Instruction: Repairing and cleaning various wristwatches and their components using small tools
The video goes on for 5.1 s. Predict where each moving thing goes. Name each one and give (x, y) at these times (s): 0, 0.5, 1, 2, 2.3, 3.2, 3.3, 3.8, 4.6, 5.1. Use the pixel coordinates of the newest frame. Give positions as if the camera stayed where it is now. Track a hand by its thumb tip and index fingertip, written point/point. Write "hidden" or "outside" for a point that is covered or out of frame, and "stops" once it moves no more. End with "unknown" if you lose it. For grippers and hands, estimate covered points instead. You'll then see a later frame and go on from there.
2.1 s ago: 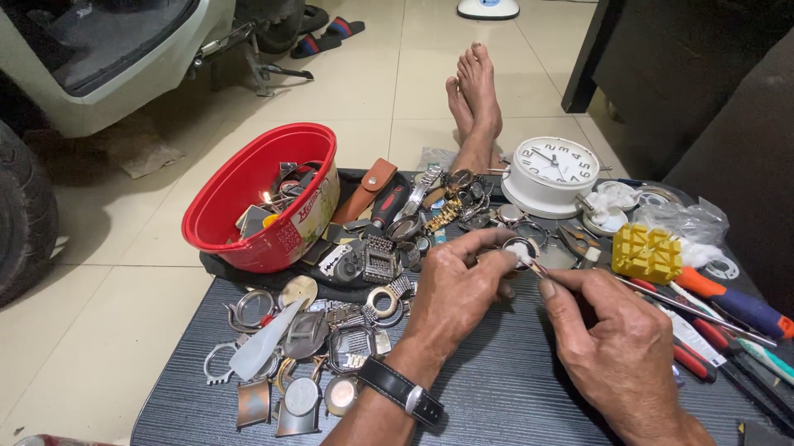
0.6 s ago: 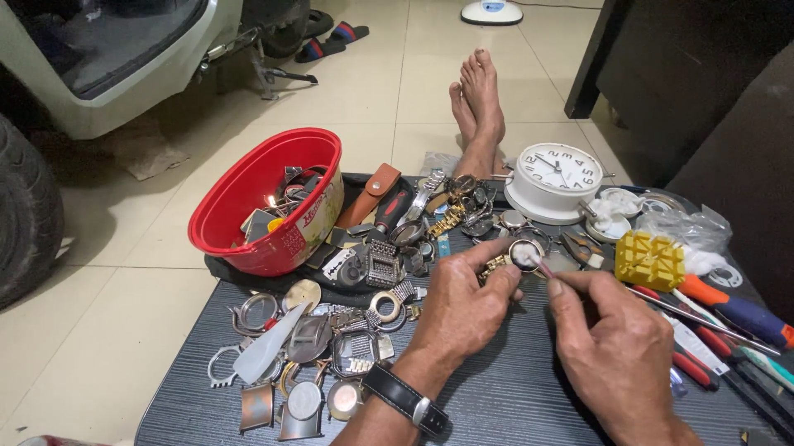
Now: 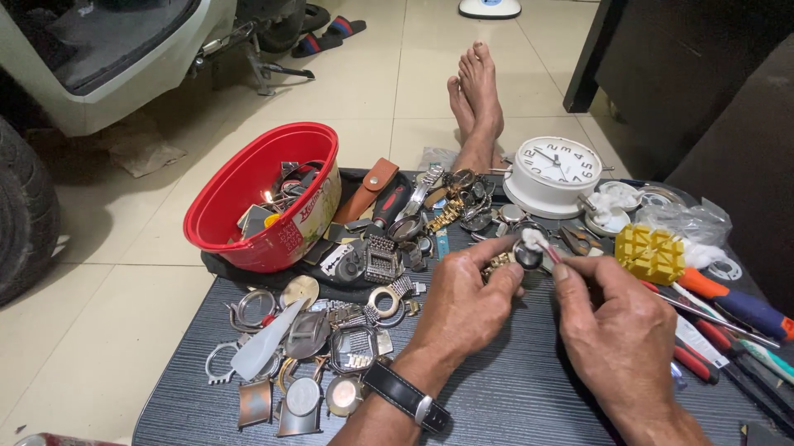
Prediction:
two-tone gold wristwatch: (526, 255) (526, 242) (520, 243) (517, 242) (517, 242) (506, 235) (510, 244) (515, 247) (520, 254) (514, 255)
pink-handled metal tweezers: (552, 256) (550, 259) (535, 265) (548, 251) (530, 260) (550, 255) (541, 256) (545, 252) (551, 254) (539, 262)
small white cotton wad: (533, 238) (531, 242) (515, 248) (530, 234) (511, 244) (532, 236) (520, 241) (526, 237) (537, 240) (530, 249)
left hand: (511, 274)/(518, 241) (508, 261)/(511, 238) (501, 257)/(511, 238) (500, 259)/(505, 236) (501, 259)/(505, 235) (492, 250)/(496, 219) (503, 249)/(511, 230) (504, 267)/(518, 234) (501, 239)/(516, 269) (516, 251)/(522, 255)
right hand: (563, 276)/(568, 269) (560, 279)/(564, 272) (548, 287)/(548, 279) (560, 270)/(563, 267) (542, 281)/(544, 273) (558, 276)/(563, 269) (549, 277)/(552, 270) (555, 271)/(556, 266) (555, 272)/(555, 267) (543, 278)/(545, 274)

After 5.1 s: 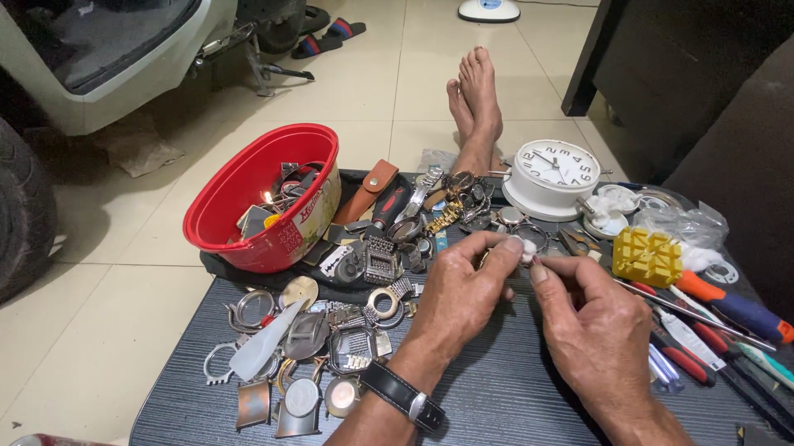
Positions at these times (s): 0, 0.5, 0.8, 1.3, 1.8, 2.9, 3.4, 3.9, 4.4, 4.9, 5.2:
two-tone gold wristwatch: (511, 255) (511, 259) (507, 259) (504, 262) (506, 267) (509, 247) (512, 249) (499, 239) (509, 258) stops
pink-handled metal tweezers: (536, 261) (543, 253) (531, 260) (543, 260) (527, 265) (546, 252) (546, 254) (549, 251) (526, 258) (520, 264) (535, 255)
small white cotton wad: (527, 249) (514, 242) (509, 241) (506, 243) (511, 248) (527, 238) (525, 240) (525, 239) (510, 245) (499, 245) (518, 240)
left hand: (513, 250)/(519, 255) (502, 239)/(517, 257) (496, 236)/(515, 256) (497, 237)/(511, 257) (501, 240)/(512, 267) (506, 264)/(503, 234) (511, 269)/(510, 233) (485, 241)/(489, 228) (497, 236)/(513, 257) (482, 252)/(510, 254) (499, 231)/(511, 260)
right hand: (540, 278)/(542, 274) (550, 275)/(547, 271) (540, 284)/(537, 276) (552, 287)/(555, 274) (537, 290)/(535, 276) (560, 272)/(562, 268) (559, 274)/(560, 270) (558, 274)/(562, 270) (537, 280)/(538, 276) (531, 285)/(530, 277) (547, 276)/(549, 266)

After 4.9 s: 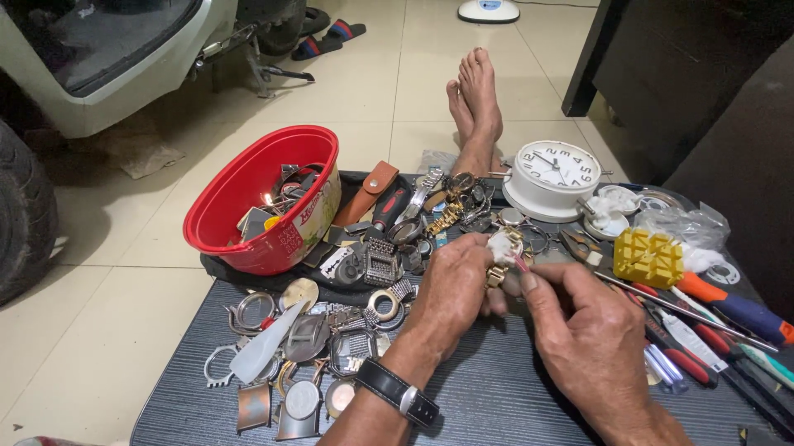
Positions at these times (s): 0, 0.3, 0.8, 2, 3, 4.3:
pink-handled metal tweezers: (521, 265) (536, 256) (530, 265) (545, 258) (544, 261) (539, 268)
small white cotton wad: (500, 247) (519, 241) (507, 243) (526, 241) (524, 246) (520, 254)
left hand: (483, 253)/(511, 255) (500, 232)/(512, 261) (490, 231)/(507, 258) (501, 238)/(515, 243) (499, 259)/(495, 225) (500, 274)/(504, 246)
right hand: (532, 286)/(531, 278) (548, 277)/(550, 268) (543, 290)/(546, 275) (555, 278)/(558, 270) (556, 284)/(556, 281) (550, 288)/(553, 283)

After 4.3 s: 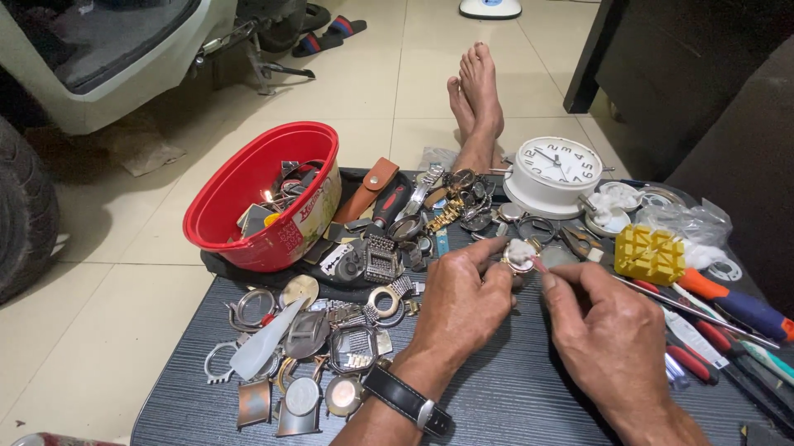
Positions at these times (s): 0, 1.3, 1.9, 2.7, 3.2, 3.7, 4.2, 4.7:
two-tone gold wristwatch: (520, 258) (509, 255) (511, 252) (514, 249) (516, 247) (509, 243) (512, 245) (508, 256)
pink-handled metal tweezers: (540, 266) (524, 273) (525, 273) (535, 257) (551, 250) (547, 261) (553, 254) (530, 263)
small white cotton wad: (520, 251) (511, 250) (509, 248) (514, 242) (532, 235) (527, 245) (532, 239) (514, 246)
left hand: (500, 272)/(504, 243) (500, 251)/(501, 243) (500, 248)/(500, 241) (498, 263)/(506, 237) (495, 264)/(504, 236) (490, 260)/(495, 232) (495, 261)/(504, 236) (490, 253)/(507, 237)
right hand: (550, 286)/(553, 281) (537, 297)/(539, 285) (538, 297)/(545, 285) (547, 274)/(547, 272) (565, 271)/(568, 266) (563, 282)/(565, 277) (566, 275)/(569, 274) (543, 283)/(541, 276)

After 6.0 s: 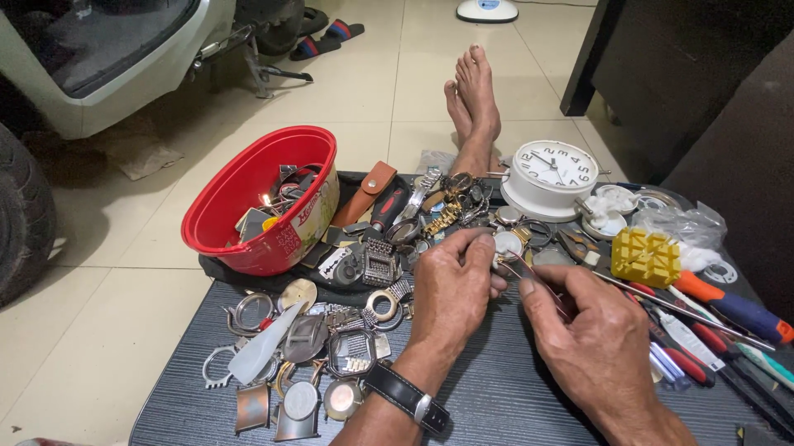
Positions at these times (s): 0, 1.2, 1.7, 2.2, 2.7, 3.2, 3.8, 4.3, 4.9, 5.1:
pink-handled metal tweezers: (519, 271) (537, 261) (530, 263) (527, 262) (527, 260) (527, 269) (528, 267) (520, 272) (524, 268) (524, 265)
left hand: (489, 244)/(495, 237) (495, 248)/(483, 247) (494, 260)/(488, 254) (489, 260)/(488, 259) (492, 250)/(505, 247) (497, 249)/(499, 248) (495, 249)/(501, 249) (492, 249)/(500, 252) (488, 269)/(492, 236) (486, 250)/(498, 239)
right hand: (530, 294)/(536, 278) (549, 281)/(553, 279) (543, 284)/(545, 281) (541, 284)/(542, 281) (542, 283)/(540, 278) (539, 293)/(543, 278) (537, 291)/(541, 276) (534, 296)/(538, 278) (542, 292)/(541, 287) (539, 288)/(539, 280)

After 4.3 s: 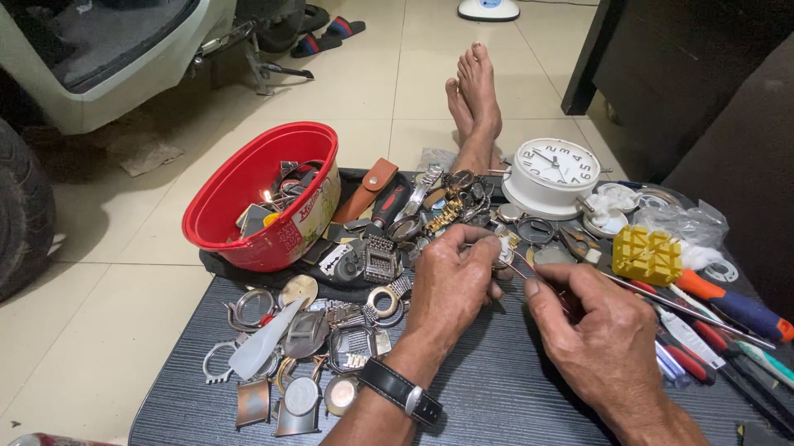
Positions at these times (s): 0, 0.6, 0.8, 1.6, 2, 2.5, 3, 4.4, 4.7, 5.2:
pink-handled metal tweezers: (521, 269) (525, 265) (525, 262) (527, 264) (528, 258) (525, 256) (540, 256) (524, 268) stops
small white cotton wad: (504, 248) (499, 246) (501, 245) (505, 249) (506, 244) (505, 242) (523, 240) (503, 244) stops
left hand: (493, 246)/(500, 249) (489, 266)/(493, 233) (487, 247)/(499, 237) (490, 249)/(503, 245) (495, 269)/(504, 241) (498, 270)/(499, 235) (489, 261)/(487, 231) (503, 254)/(495, 234) (494, 248)/(488, 232) (501, 248)/(496, 233)
right hand: (535, 293)/(539, 275) (543, 290)/(542, 285) (540, 285)/(540, 278) (542, 288)/(540, 280) (541, 278)/(539, 272) (538, 277)/(535, 272) (555, 278)/(557, 273) (539, 291)/(540, 282) (537, 296)/(543, 283) (540, 288)/(537, 279)

